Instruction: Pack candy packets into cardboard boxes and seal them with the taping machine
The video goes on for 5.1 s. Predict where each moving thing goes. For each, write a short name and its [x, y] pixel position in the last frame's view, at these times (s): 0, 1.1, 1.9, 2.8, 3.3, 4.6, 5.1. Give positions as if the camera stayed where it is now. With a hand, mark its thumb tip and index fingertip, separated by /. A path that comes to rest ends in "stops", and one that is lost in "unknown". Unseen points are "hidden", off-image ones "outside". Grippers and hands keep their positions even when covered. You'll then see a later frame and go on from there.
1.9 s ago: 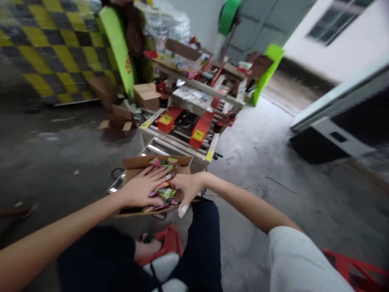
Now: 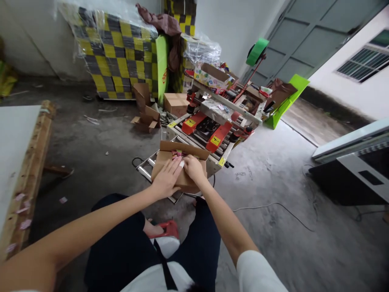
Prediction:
cardboard box of candy packets: [181, 166] [181, 168] [181, 173] [194, 140] [205, 131] hidden hidden
cardboard box of candy packets: outside outside outside outside outside outside [175, 166]
left hand: [177, 186]/[179, 163] [172, 189]/[172, 164] [172, 188]/[176, 168] [196, 150]/[186, 131] [194, 178]/[192, 163] [43, 287]/[53, 283] [211, 181]/[207, 170]
right hand: [184, 161]/[181, 163] [184, 160]/[188, 157] [183, 175]/[183, 166] [208, 207]/[210, 200] [209, 219]/[211, 214] [111, 233]/[94, 244] unknown

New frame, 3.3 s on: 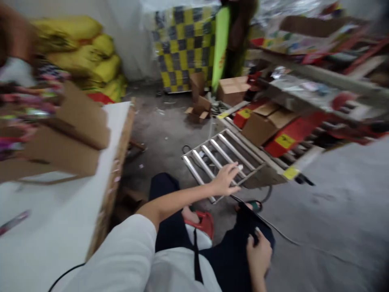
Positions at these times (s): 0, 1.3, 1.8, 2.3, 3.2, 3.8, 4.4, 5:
cardboard box of candy packets: [46, 154] [40, 237] [214, 168] [219, 168] [215, 164] [216, 166] [216, 162] [214, 166]
left hand: [238, 183]/[239, 164] [89, 249]/[102, 242] [265, 199]/[260, 180] [192, 155]/[184, 128] [203, 192]/[224, 162] [218, 171]/[228, 164] [227, 185]/[230, 168] [226, 187]/[228, 172]
right hand: [250, 235]/[254, 229] [153, 208]/[144, 209] unknown

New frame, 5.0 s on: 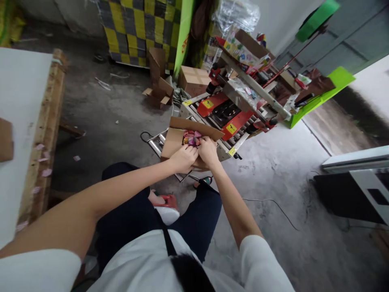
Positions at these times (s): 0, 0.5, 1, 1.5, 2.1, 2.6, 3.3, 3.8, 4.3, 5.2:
cardboard box of candy packets: [190, 144] [186, 143] [194, 140] [212, 126] [239, 110] [231, 114] hidden hidden hidden hidden
cardboard box of candy packets: hidden hidden hidden hidden hidden hidden hidden [48, 190] [188, 139] [210, 148]
left hand: [194, 165]/[196, 153] [192, 166]/[197, 151] [183, 161]/[193, 152] [197, 144]/[192, 120] [224, 134]/[225, 114] [79, 186]/[62, 169] outside [154, 200]/[140, 206] [211, 157]/[206, 156] [179, 154]/[190, 137]
right hand: [200, 143]/[197, 140] [194, 129]/[197, 119] [194, 148]/[190, 147] [217, 144]/[224, 138] [208, 198]/[210, 192] [201, 198]/[200, 195] [178, 202]/[178, 194] [148, 183]/[130, 183] [199, 151]/[196, 153] [202, 155]/[207, 153]

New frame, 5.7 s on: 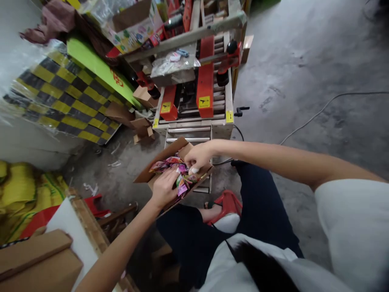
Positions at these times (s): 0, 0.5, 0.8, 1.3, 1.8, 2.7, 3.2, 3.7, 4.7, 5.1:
cardboard box of candy packets: [175, 173] [177, 173] [173, 172] [177, 171] [179, 169] [187, 175] [184, 173] [186, 168] [184, 106] [185, 95]
right hand: [195, 173]/[193, 169] [189, 166]/[192, 157] [188, 161]/[183, 152] [185, 171]/[181, 163] [181, 171]/[178, 163] [181, 171]/[178, 161] [176, 169]/[171, 151] [178, 172]/[169, 157] [255, 180]/[251, 172] [252, 178]/[249, 173]

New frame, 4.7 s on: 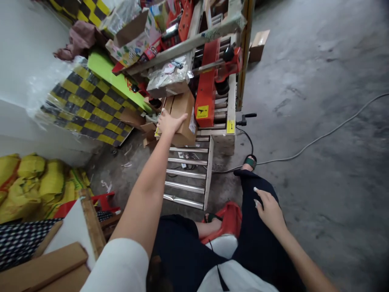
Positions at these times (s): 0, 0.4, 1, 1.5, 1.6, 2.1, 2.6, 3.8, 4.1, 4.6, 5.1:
cardboard box of candy packets: [179, 118] [177, 109] hidden hidden hidden hidden hidden hidden hidden hidden hidden
cardboard box of candy packets: [52, 280] [52, 280] [52, 280] outside outside [134, 241] [161, 185] [163, 187] [164, 188] [167, 183] [164, 180]
left hand: [186, 116]/[163, 108] [193, 219]/[182, 205] outside outside outside [160, 259]/[161, 266] [194, 172]/[192, 173] [169, 200]/[171, 178] [155, 196]/[172, 183] [185, 198]/[169, 180] [186, 197]/[175, 181]
right hand: [257, 199]/[253, 189] [254, 197]/[251, 190] [254, 200]/[254, 193] [187, 260]/[188, 245] outside/[156, 278] [186, 197]/[181, 210] [201, 169]/[201, 170] [184, 198]/[186, 184] [177, 190]/[187, 180] [181, 178]/[176, 160] [169, 166]/[173, 166]

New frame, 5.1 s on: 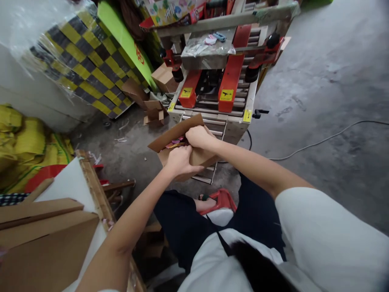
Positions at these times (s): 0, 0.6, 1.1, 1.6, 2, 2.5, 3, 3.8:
cardboard box of candy packets: [184, 148] [187, 151] [191, 150] [195, 151] [202, 145] [208, 92] [205, 90] hidden
cardboard box of candy packets: [46, 251] [46, 251] [46, 251] [46, 251] [46, 251] [46, 251] [46, 251] outside
left hand: [203, 167]/[192, 152] [204, 165]/[193, 147] [199, 154]/[188, 148] [195, 161]/[178, 140] [191, 159]/[175, 136] [210, 99]/[191, 84] [141, 215]/[121, 214] outside
right hand: [190, 137]/[191, 140] [187, 136]/[190, 134] [181, 127]/[188, 115] [198, 148]/[200, 149] [208, 135]/[205, 123] [251, 184]/[248, 179] [248, 183]/[246, 179] [173, 225]/[174, 214]

